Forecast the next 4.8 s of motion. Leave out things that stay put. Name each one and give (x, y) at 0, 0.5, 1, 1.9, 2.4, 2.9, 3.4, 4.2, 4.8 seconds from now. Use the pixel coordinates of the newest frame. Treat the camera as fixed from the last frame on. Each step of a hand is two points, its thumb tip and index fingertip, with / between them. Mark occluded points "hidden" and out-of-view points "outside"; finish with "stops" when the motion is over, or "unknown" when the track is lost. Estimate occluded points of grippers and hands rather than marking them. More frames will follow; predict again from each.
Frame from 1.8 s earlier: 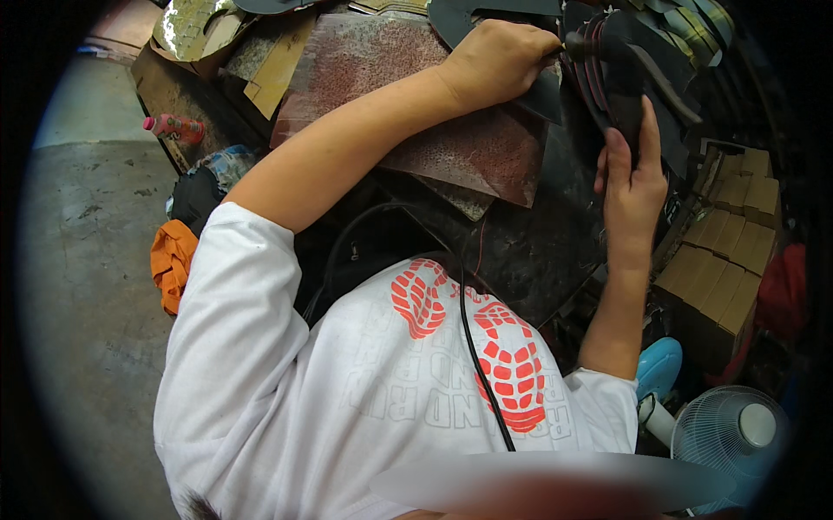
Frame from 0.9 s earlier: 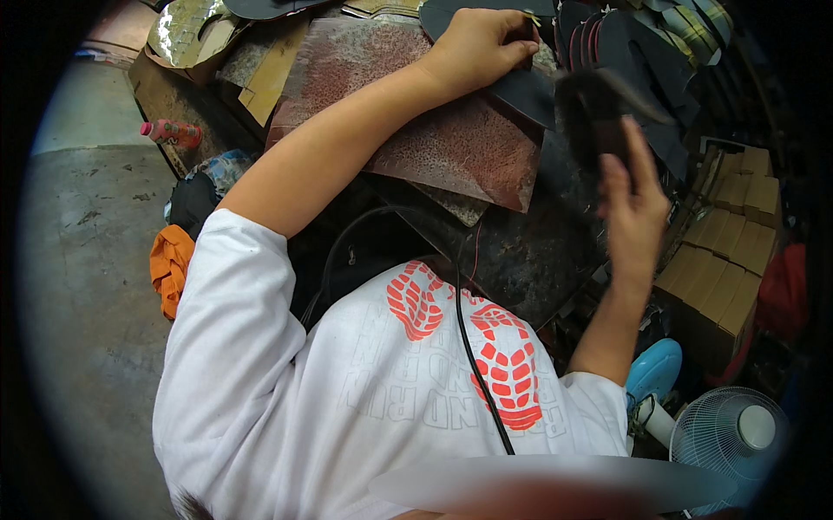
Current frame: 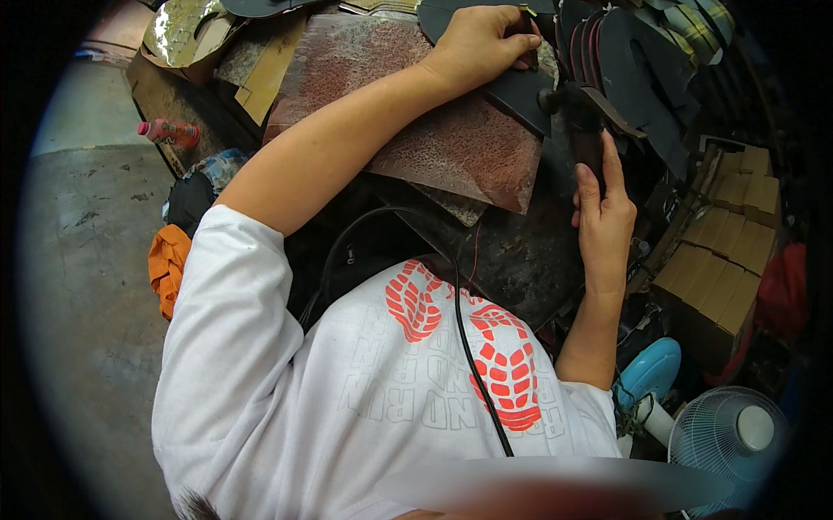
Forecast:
hammer with dark handle: (586, 133) (736, 207) (587, 141) (647, 126) (616, 136) (586, 177) (565, 173) (562, 168) (574, 173)
small metal punch: (528, 31) (572, 61) (530, 24) (578, 67) (566, 44) (504, 9) outside outside hidden
black U-shaped leather piece: (518, 95) (518, 95) (518, 95) (518, 95) (518, 95) (500, 68) (507, 79) (621, 57) (632, 71)
left hand: (532, 39)/(528, 42) (562, 73)/(563, 62) (538, 34)/(537, 38) (566, 75)/(571, 61) (562, 68)/(556, 55) outside outside (592, 22)/(575, 5) outside
right hand: (581, 175)/(601, 145) (713, 183)/(711, 133) (579, 178)/(602, 147) (631, 158)/(656, 125) (608, 166)/(635, 132) (579, 209)/(604, 174) (562, 203)/(577, 163) (562, 205)/(577, 162) (576, 210)/(589, 169)

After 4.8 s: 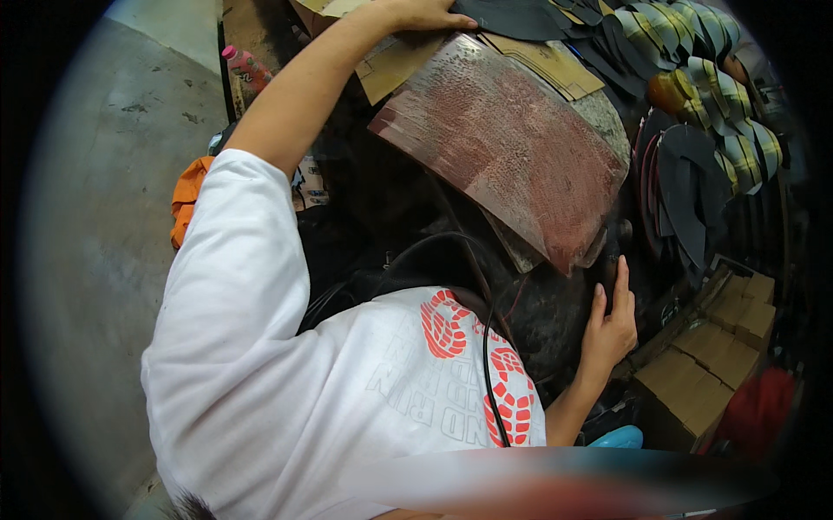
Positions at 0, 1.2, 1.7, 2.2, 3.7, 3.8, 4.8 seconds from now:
hammer with dark handle: (610, 256) (606, 256) (605, 260) (649, 304) (623, 199) (630, 197) (629, 191)
small metal punch: hidden (584, 160) (663, 228) (589, 93) (581, 98) (586, 97) (578, 90)
black U-shaped leather piece: (510, 16) (618, 189) (589, 151) (629, 201) (596, 179) (607, 183) (607, 183)
left hand: (468, 23)/outside (545, 182)/(565, 154) (629, 227)/(640, 213) (558, 127)/(573, 87) (590, 111)/(581, 105) (593, 118)/(584, 107) (582, 94)/(576, 99)
right hand: (601, 287)/(624, 256) (594, 285)/(622, 255) (593, 285)/(619, 254) (644, 319)/(661, 299) (618, 231)/(640, 206) (627, 232)/(648, 203) (618, 224)/(641, 202)

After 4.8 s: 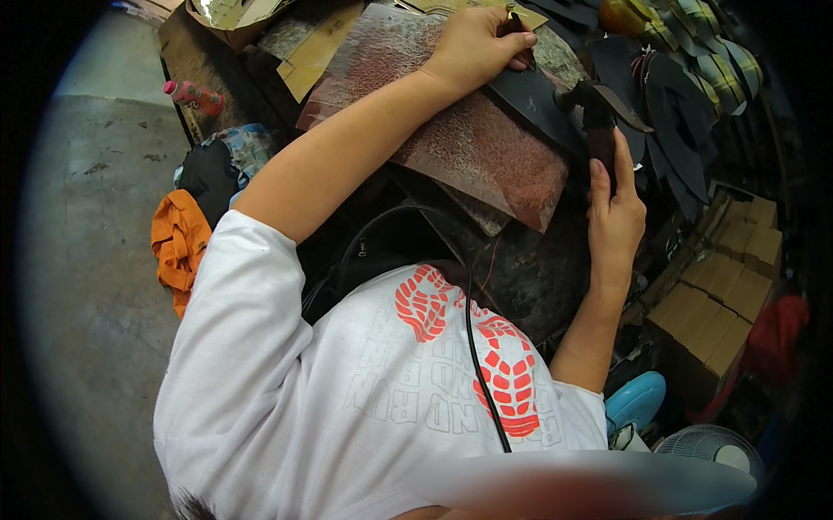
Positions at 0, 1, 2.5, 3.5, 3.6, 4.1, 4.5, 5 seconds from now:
hammer with dark handle: (599, 127) (621, 132) (608, 143) (609, 147) (609, 147) (745, 280) (602, 168) (581, 190)
small metal punch: (519, 31) (544, 33) (534, 40) (541, 43) (543, 46) (583, 73) (550, 48) (526, 61)
black U-shaped leather piece: (547, 109) (547, 109) (547, 109) (547, 109) (547, 109) (547, 109) (547, 109) (537, 129)
left hand: (525, 34)/(520, 41) (547, 46)/(538, 44) (540, 46)/(531, 54) (546, 48)/(538, 56) (548, 53)/(539, 59) (577, 84)/(578, 70) (562, 64)/(553, 58) (539, 78)/(536, 72)
right hand: (594, 165)/(616, 137) (610, 170)/(631, 139) (603, 180)/(626, 151) (602, 179)/(625, 149) (601, 180)/(624, 152) (748, 279)/(721, 189) (593, 202)/(610, 177) (572, 223)/(591, 194)

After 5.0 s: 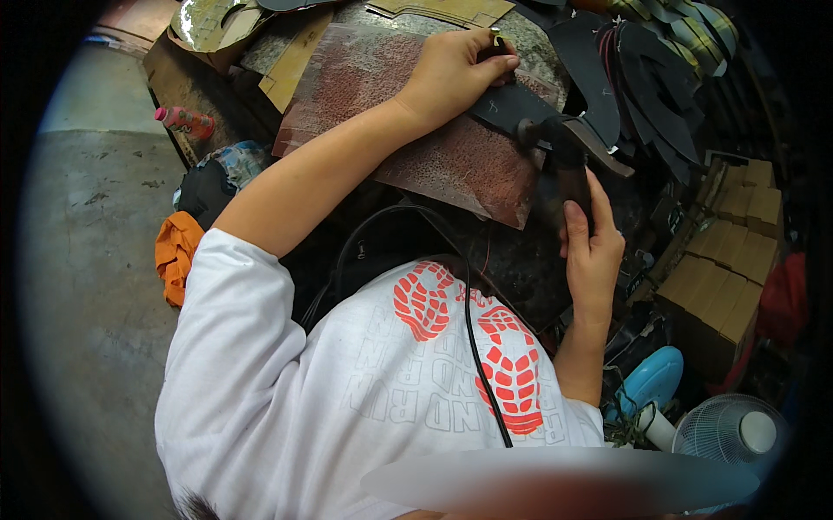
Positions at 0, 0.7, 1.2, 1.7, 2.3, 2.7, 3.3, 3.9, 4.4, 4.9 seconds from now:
hammer with dark handle: (570, 166) (575, 132) (577, 133) (733, 218) (584, 133) (748, 285) (589, 140) (617, 116) (588, 143) (639, 129)
small metal punch: (498, 47) (478, 21) (487, 29) (537, 49) (504, 36) (535, 51) (508, 39) (551, 68) (518, 45) (564, 80)
black U-shaped leather piece: (518, 112) (512, 96) (517, 101) (562, 125) stops
left hand: (513, 61)/(510, 57) (481, 16)/(486, 27) (497, 37)/(494, 43) (536, 66)/(531, 50) (512, 45)/(503, 51) (532, 62)/(524, 55) (517, 48)/(509, 53) (547, 76)/(542, 68) (525, 56)/(513, 60) (551, 87)/(547, 79)
right hand: (565, 200)/(581, 170) (573, 170)/(593, 137) (573, 174)/(593, 142) (719, 187)/(684, 150) (582, 176)/(604, 144) (776, 256)/(747, 165) (584, 182)/(607, 150) (636, 191)/(651, 155) (586, 190)/(607, 158) (649, 211)/(663, 166)

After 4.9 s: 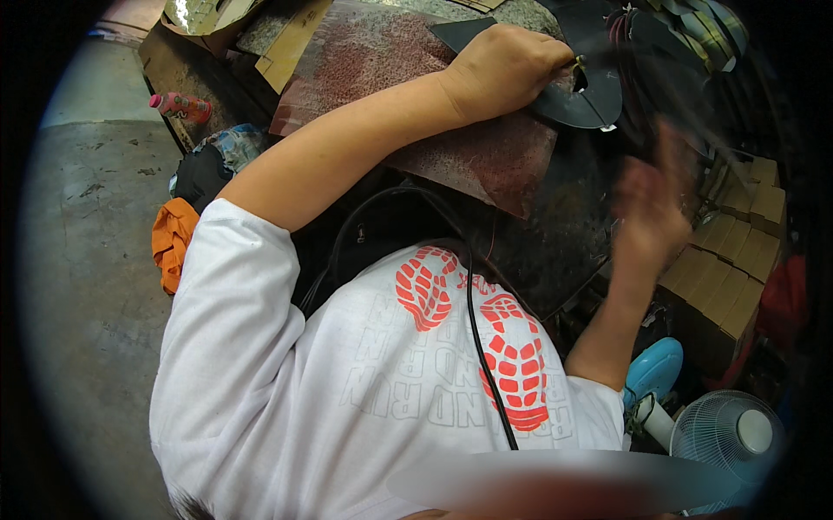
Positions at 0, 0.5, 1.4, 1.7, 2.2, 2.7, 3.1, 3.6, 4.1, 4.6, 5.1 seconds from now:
hammer with dark handle: (651, 117) (598, 136) (599, 144) (599, 144) (748, 325) (601, 146) (653, 148) (757, 251) (739, 220) (599, 153) (749, 334)
small metal punch: (574, 64) (531, 29) (520, 16) (535, 32) (574, 58) (534, 27) (550, 40) (540, 32) (585, 71) (545, 37) (585, 65)
black U-shaped leather piece: (575, 109) (575, 109) (538, 92) (575, 106) stops
left hand: (560, 70)/(556, 62) (540, 41)/(524, 46) (541, 37)/(535, 41) (543, 48)/(529, 51) (567, 74)/(570, 62) (549, 46)/(542, 48) (554, 58)/(543, 53) (550, 46)/(541, 52) (574, 83)/(572, 70) (556, 51)/(543, 56) (582, 83)/(576, 68)
right hand: (660, 201)/(674, 156) (593, 184)/(617, 153) (588, 186)/(613, 153) (590, 189)/(615, 157) (760, 312)/(747, 218) (590, 181)/(615, 149) (654, 202)/(659, 177) (724, 290)/(756, 242) (699, 225)/(691, 158) (587, 192)/(612, 161) (753, 328)/(740, 233)

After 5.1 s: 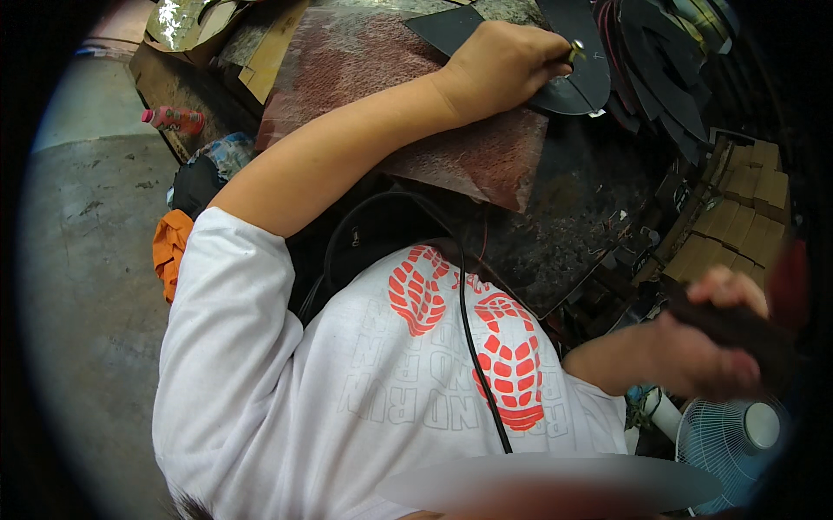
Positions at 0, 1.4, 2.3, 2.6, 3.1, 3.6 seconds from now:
hammer with dark handle: (752, 335) (576, 125) (603, 118) (622, 108) (577, 120) (752, 278)
small metal punch: (571, 52) hidden (497, 19) (542, 42) (488, 9) (528, 24)
black U-shaped leather piece: (570, 96) (504, 72) (521, 79) (534, 79) (512, 77) (541, 73)
left hand: (569, 71)/(562, 56) outside (500, 35)/(492, 35) (534, 55)/(527, 40) (498, 21)/(493, 29) (526, 43)/(516, 33)
right hand: (756, 330)/(742, 224) (570, 165)/(593, 131) (624, 163)/(641, 131) (640, 167)/(637, 124) (571, 161)/(597, 123) (731, 272)/(709, 183)

